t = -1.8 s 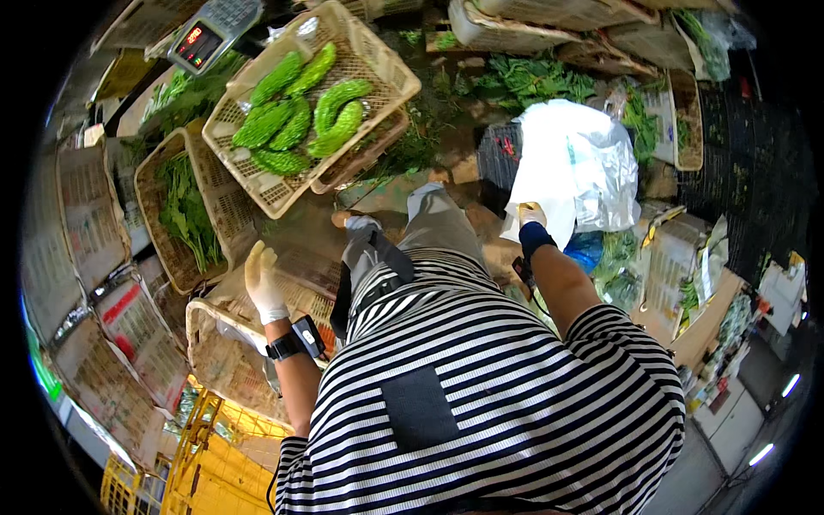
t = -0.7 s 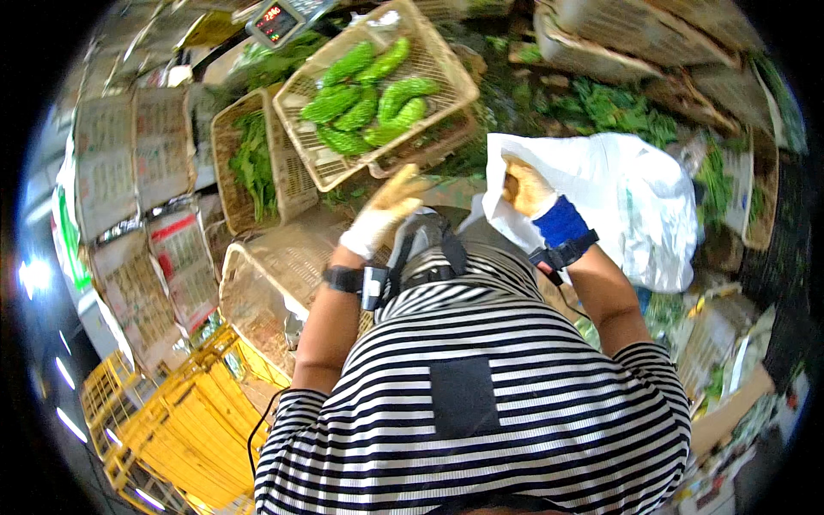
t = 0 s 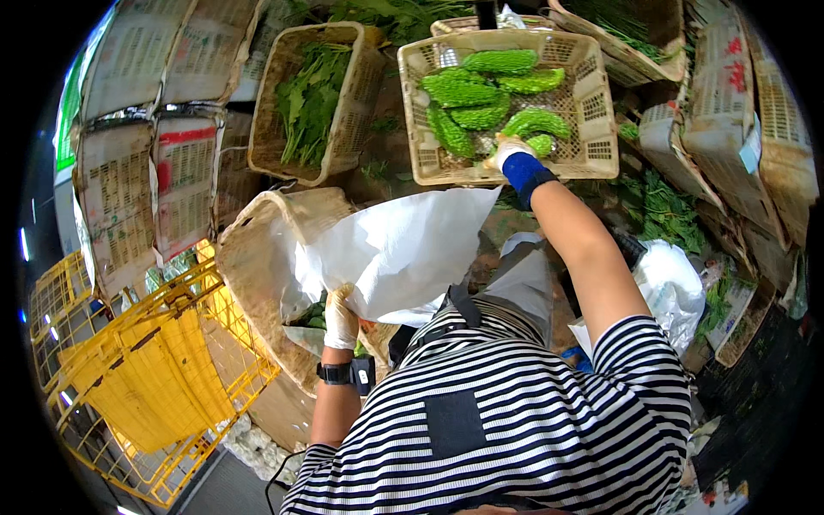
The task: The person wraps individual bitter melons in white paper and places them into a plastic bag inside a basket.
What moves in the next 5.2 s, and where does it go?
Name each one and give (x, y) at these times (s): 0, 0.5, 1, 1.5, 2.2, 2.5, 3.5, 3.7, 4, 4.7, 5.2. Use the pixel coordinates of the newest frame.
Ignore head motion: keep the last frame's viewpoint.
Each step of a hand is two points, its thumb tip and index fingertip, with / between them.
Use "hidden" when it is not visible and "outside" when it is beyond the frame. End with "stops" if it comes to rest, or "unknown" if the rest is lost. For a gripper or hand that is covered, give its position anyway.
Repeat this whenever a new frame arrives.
white paper sheet: (402, 251) (363, 265) (376, 204) (399, 230) (384, 221) (400, 226) (487, 192) (487, 189) (480, 173) (475, 181) (480, 189)
pale green bitter melon: (536, 145) (543, 131) (443, 208) hidden hidden hidden hidden hidden hidden hidden hidden
left hand: (348, 287)/(350, 276) (345, 258)/(346, 250) (411, 239)/(413, 220) (399, 245)/(384, 222) (351, 211)/(358, 194) (352, 200)/(376, 189) (431, 187)/(429, 177) (424, 180)/(396, 163) (471, 182)/(454, 172) (430, 184)/(479, 158) (439, 183)/(473, 159)
right hand: (488, 164)/(503, 139) (563, 110)/(560, 112) (446, 152)/(431, 168) (392, 164)/(382, 182) (417, 219)/(418, 218) (435, 213)/(427, 193) (545, 151)/(511, 149) (545, 151)/(524, 151) (524, 153)/(527, 147) (495, 176)/(480, 171) (500, 172)/(479, 173)

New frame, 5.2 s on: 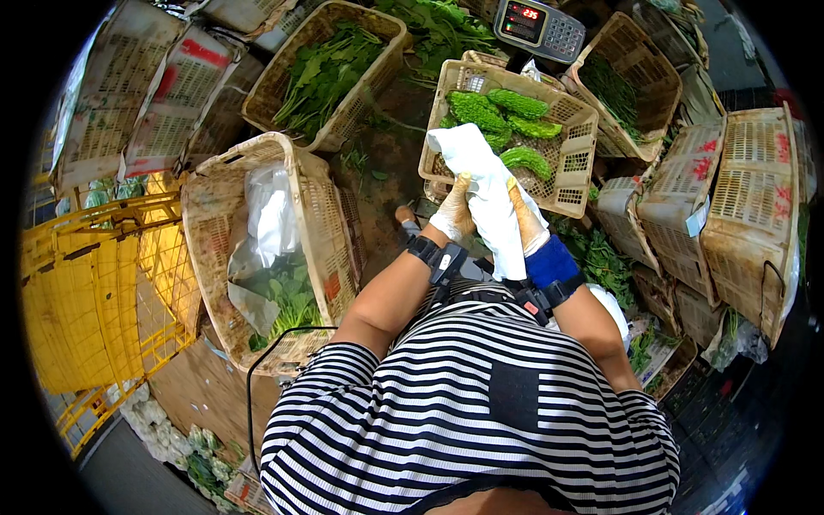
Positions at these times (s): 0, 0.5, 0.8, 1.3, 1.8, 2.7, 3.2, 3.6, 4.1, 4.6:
white paper sheet: (489, 191) (469, 190) (468, 201) (469, 182) (442, 181) (423, 199) (299, 191) (295, 237) (267, 265) (280, 231)
left hand: (467, 173)/(489, 167) (468, 167)/(454, 155) (447, 168)/(471, 167) (450, 167)/(462, 160) (419, 170)/(441, 155) (387, 209)/(430, 177) (280, 201)/(289, 186) (248, 252)/(267, 229) (244, 259)/(243, 257) (272, 229)/(259, 220)
right hand: (511, 182)/(488, 179) (469, 202)/(487, 180) (473, 204)/(463, 196) (473, 192)/(478, 188) (446, 201)/(457, 170) (445, 204)/(425, 185) (295, 209)/(295, 173) (271, 231)/(272, 241) (271, 186)/(265, 168) (261, 176)/(275, 170)

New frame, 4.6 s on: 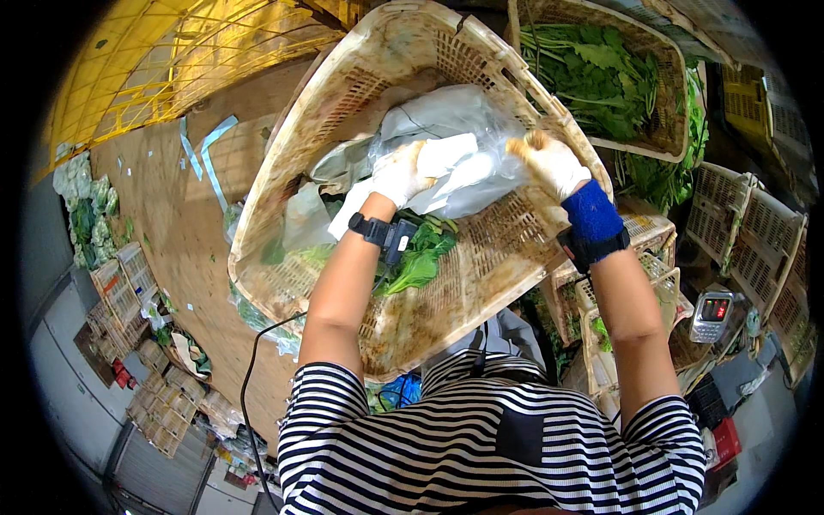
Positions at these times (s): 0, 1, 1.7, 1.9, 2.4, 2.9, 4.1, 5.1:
white paper sheet: (418, 165) (448, 173) (433, 184) (437, 186) (438, 175) (433, 155) hidden hidden
white paper sheet: hidden hidden hidden hidden hidden hidden (485, 398) (572, 439)
clear plastic bag: (453, 148) (465, 159) (448, 181) (446, 187) (439, 166) (430, 155) hidden (443, 183)
left hand: (432, 180)/(423, 144) (390, 173)/(378, 170) (337, 156)/(352, 160) (321, 132)/(337, 126) (322, 144)/(328, 140) (325, 172)/(302, 150) (583, 371)/(595, 359) (565, 454)/(572, 436)
right hand: (514, 147)/(523, 151) (618, 237)/(583, 243) (637, 177)/(599, 155) (648, 170)/(603, 137) (567, 178)/(548, 158) (621, 325)/(614, 303) (472, 391)/(470, 388) (583, 431)/(582, 431)

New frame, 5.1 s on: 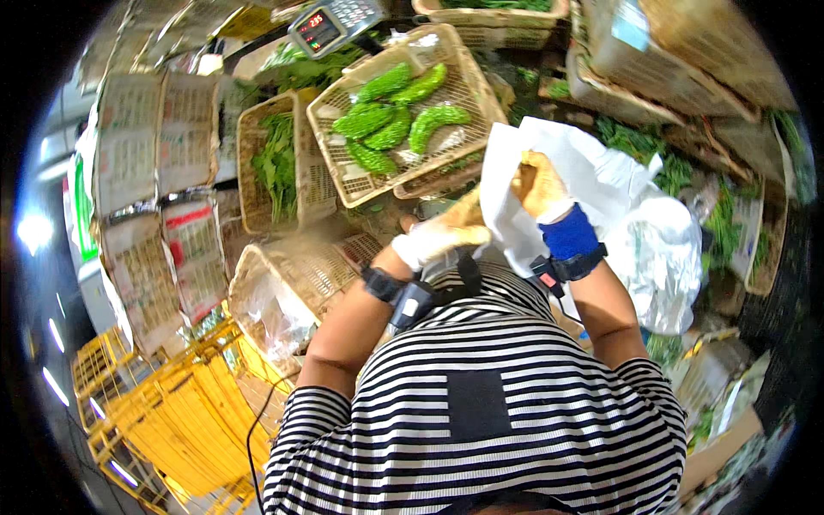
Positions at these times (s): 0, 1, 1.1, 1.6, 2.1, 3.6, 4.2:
white paper sheet: (554, 174) (299, 248) (292, 229) (294, 208) (288, 249) (272, 238) (282, 224)
left hand: (482, 231)/(490, 200) (279, 273)/(290, 268) (280, 263)/(287, 261) (290, 262)/(277, 243) (278, 278)/(295, 254) (259, 250)/(281, 220) (276, 230)/(300, 203)
right hand: (527, 156)/(525, 158) (459, 127)/(453, 102) (444, 121)/(438, 97) (318, 227)/(312, 201) (304, 244)/(286, 234) (282, 257)/(265, 212) (264, 234)/(268, 193)

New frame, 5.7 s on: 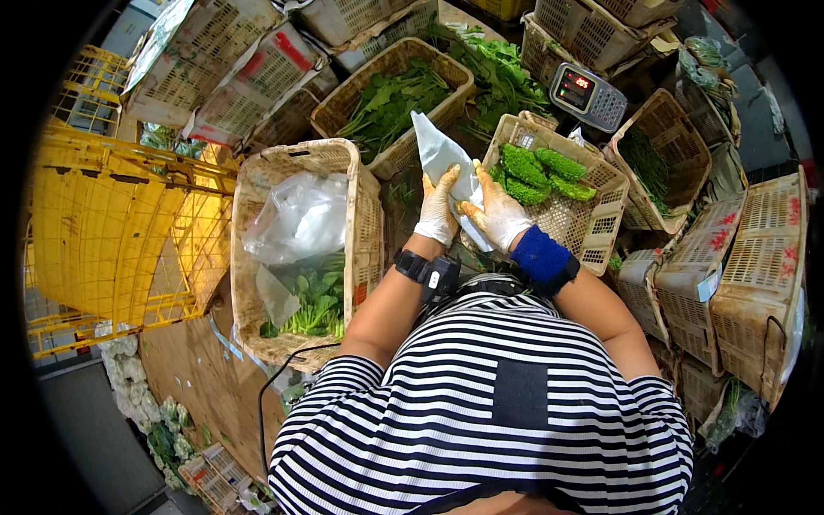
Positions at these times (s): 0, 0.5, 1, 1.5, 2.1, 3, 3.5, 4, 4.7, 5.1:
white paper sheet: (451, 174) (460, 187) (440, 167) (439, 165) (432, 167) (449, 167) (422, 154) (280, 219) (306, 201) (282, 224)
left hand: (452, 168)/(452, 162) (440, 177)/(457, 168) (404, 164)/(447, 151) (389, 170)/(433, 149) (416, 165)/(437, 153) (432, 165)/(443, 154) (417, 161)/(424, 151) (283, 233)/(292, 216) (308, 200)/(303, 202) (309, 213)/(298, 200)
right hand: (460, 205)/(480, 167) (465, 206)/(465, 194) (449, 202)/(465, 162) (460, 186)/(456, 171) (455, 183)/(452, 156) (454, 182)/(443, 174) (428, 194)/(446, 157) (335, 220)/(334, 199) (393, 188)/(395, 181) (416, 191)/(416, 188)

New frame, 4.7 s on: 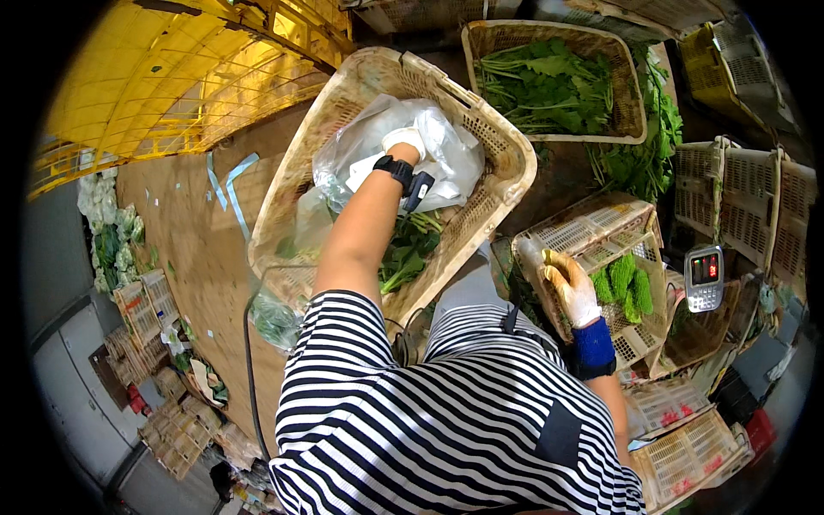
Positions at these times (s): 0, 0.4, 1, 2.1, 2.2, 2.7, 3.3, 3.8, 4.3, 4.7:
white paper sheet: (418, 144) (365, 138) hidden hidden hidden hidden hidden hidden hidden hidden
white paper sheet: hidden hidden hidden (489, 413) (491, 415) (492, 415) (489, 413) (496, 419) (549, 436) (578, 426)
left hand: (423, 148)/(413, 141) (405, 146)/(401, 121) (349, 137)/(355, 134) (588, 355)/(576, 354) (587, 356)/(576, 354) (580, 353)/(571, 349) (574, 353)/(564, 350) (569, 368)/(563, 363) (523, 435)/(549, 420) (566, 391)/(568, 387)
right hand: (550, 273)/(552, 257) (555, 271)/(553, 259) (567, 328)/(568, 320) (485, 403)/(481, 402) (489, 404)/(484, 404) (493, 403)/(489, 402) (493, 401)/(490, 398) (500, 413)/(501, 409) (552, 437)/(553, 436) (587, 416)/(585, 417)

